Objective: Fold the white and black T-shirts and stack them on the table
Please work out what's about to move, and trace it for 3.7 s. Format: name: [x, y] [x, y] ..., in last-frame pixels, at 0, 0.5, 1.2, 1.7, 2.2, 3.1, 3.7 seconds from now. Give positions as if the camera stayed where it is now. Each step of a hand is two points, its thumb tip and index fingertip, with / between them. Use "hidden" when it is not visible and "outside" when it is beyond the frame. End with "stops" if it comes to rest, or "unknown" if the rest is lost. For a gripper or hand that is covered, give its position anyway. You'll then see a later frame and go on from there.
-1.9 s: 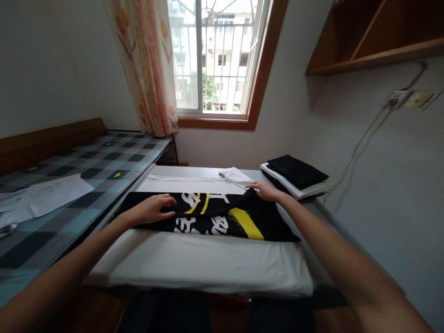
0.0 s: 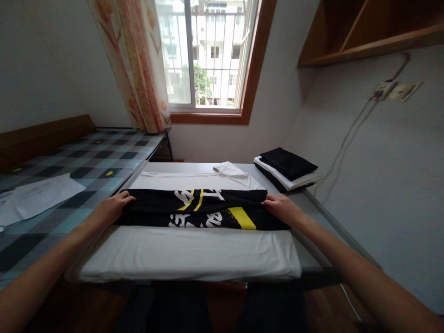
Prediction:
black T-shirt with yellow and white print: [198, 209] [193, 210] [193, 209] [192, 202] [196, 195] stops
white T-shirt: [194, 242] [194, 242] [194, 242] [189, 229] [193, 220] stops
left hand: [130, 205]/[138, 203] [162, 202]/[165, 196] [192, 207]/[195, 194] [193, 199]/[195, 187] [189, 189]/[189, 181] [161, 181]/[155, 178] [143, 182]/[141, 178]
right hand: [266, 204]/[265, 208] [236, 195]/[236, 194] [231, 201]/[234, 190] [237, 192]/[240, 184] [242, 188]/[245, 181] stops

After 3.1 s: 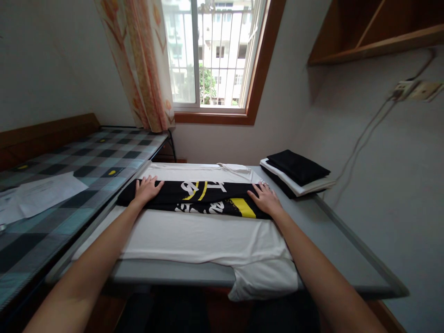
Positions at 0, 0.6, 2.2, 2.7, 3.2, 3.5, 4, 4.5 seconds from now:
left hand: [163, 182]/[157, 178] [145, 182]/[143, 179] [132, 179]/[129, 186] [142, 185]/[142, 181] stops

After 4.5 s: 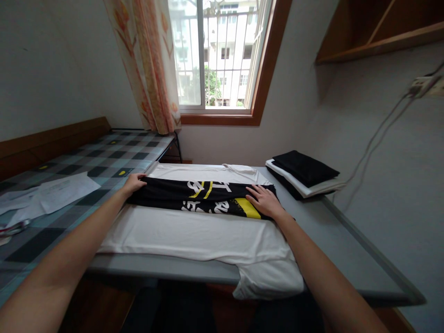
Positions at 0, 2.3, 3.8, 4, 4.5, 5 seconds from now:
black T-shirt with yellow and white print: [203, 196] hidden [221, 199] [220, 198] [226, 199] [226, 199]

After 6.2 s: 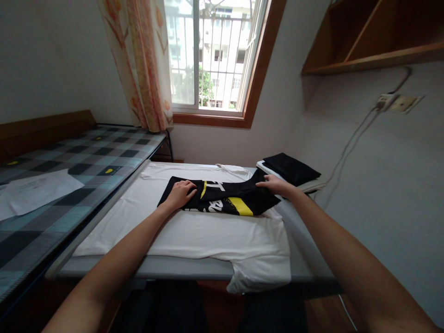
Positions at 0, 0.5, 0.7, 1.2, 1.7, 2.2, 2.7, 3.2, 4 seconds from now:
black T-shirt with yellow and white print: [218, 197] [201, 196] [201, 196] [201, 195] [201, 196] [201, 196] [218, 195] [216, 197] [198, 198]
left hand: [197, 190]/[197, 189] [196, 191]/[197, 189] [204, 195]/[204, 192] [204, 206]/[210, 206] [209, 202]/[215, 190] [210, 210]/[215, 195] [189, 182]/[188, 182] [190, 187]/[189, 179] [192, 186]/[188, 185]
right hand: [254, 184]/[257, 180] [206, 185]/[206, 186] [214, 181]/[216, 178] [212, 193]/[212, 183] [231, 182]/[234, 184] [228, 186]/[233, 189] [246, 186]/[249, 183] [239, 181]/[242, 176] [206, 191]/[206, 182]

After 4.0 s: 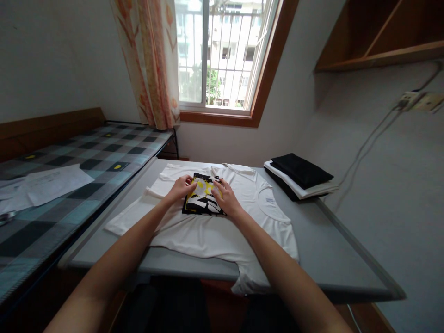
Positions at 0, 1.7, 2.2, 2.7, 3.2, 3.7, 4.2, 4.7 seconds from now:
black T-shirt with yellow and white print: [204, 196] [245, 201] [292, 166] [298, 166] [302, 166] stops
white T-shirt: [212, 225] [212, 225] [212, 225] [212, 225] [222, 208] [211, 204] [212, 191] [212, 191]
left hand: [198, 184]/[194, 183] [235, 184]/[236, 182] [199, 183]/[197, 187] [195, 185]/[195, 186] [190, 182]/[186, 177] [173, 177]/[166, 172] [176, 182]/[175, 179] [171, 196]/[164, 184]
right hand: [212, 190]/[212, 181] [250, 197]/[246, 190] [293, 164]/[289, 160] unknown

